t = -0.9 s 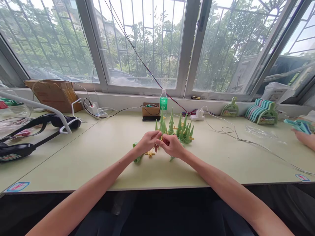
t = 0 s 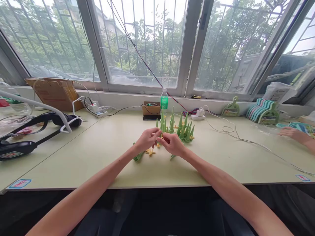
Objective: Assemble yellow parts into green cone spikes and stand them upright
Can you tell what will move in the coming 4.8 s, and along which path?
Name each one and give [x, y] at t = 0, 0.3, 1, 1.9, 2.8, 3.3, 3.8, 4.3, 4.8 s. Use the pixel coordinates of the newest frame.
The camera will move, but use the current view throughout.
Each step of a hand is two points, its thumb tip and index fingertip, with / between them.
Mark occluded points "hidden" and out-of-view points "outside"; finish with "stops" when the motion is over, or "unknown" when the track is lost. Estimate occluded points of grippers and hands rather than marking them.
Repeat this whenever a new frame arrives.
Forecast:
green cone spike: [156, 136] [154, 136] [153, 139] [157, 149] stops
left hand: [163, 132]/[158, 138] [160, 130]/[158, 131] [154, 132]/[153, 126] [156, 142]/[159, 138] [162, 131]/[156, 140] [162, 131]/[157, 140] [162, 131]/[157, 140] [162, 131]/[157, 139] [161, 130]/[157, 138]
right hand: [158, 139]/[168, 143] [165, 131]/[167, 140] [160, 144]/[158, 146] [163, 134]/[165, 136] [162, 133]/[163, 136] [161, 134]/[160, 137] [161, 134]/[159, 137] [161, 134]/[160, 137] [162, 133]/[162, 135]

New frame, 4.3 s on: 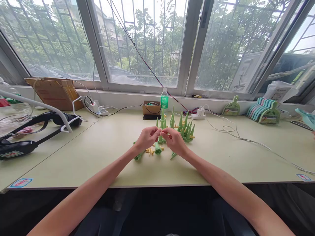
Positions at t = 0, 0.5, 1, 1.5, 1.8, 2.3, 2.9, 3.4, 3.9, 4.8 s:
green cone spike: [157, 148] [157, 148] [157, 148] [157, 148] [157, 148] [158, 150] [157, 150] [157, 147] [155, 134] [153, 129]
left hand: [162, 130]/[157, 138] [161, 129]/[157, 137] [163, 130]/[158, 136] [161, 130]/[158, 136] [162, 134]/[158, 139] [166, 146]/[160, 147] [166, 146]/[159, 150] [161, 141]/[159, 145] [159, 132]/[158, 137] [157, 128]/[156, 132]

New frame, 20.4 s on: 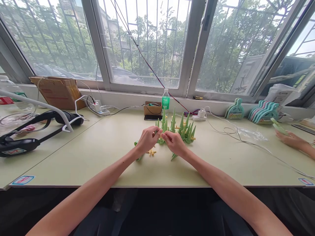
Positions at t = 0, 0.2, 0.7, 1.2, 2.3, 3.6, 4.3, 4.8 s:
green cone spike: [156, 132] [155, 132] [156, 133] [156, 134] [156, 133] [158, 133] [159, 137] [159, 137]
right hand: [163, 135]/[168, 142] [163, 135]/[167, 142] [163, 134]/[168, 141] [162, 134]/[168, 142] [163, 133]/[168, 143] [160, 137]/[168, 143] [159, 142]/[168, 144] [159, 142]/[167, 144]

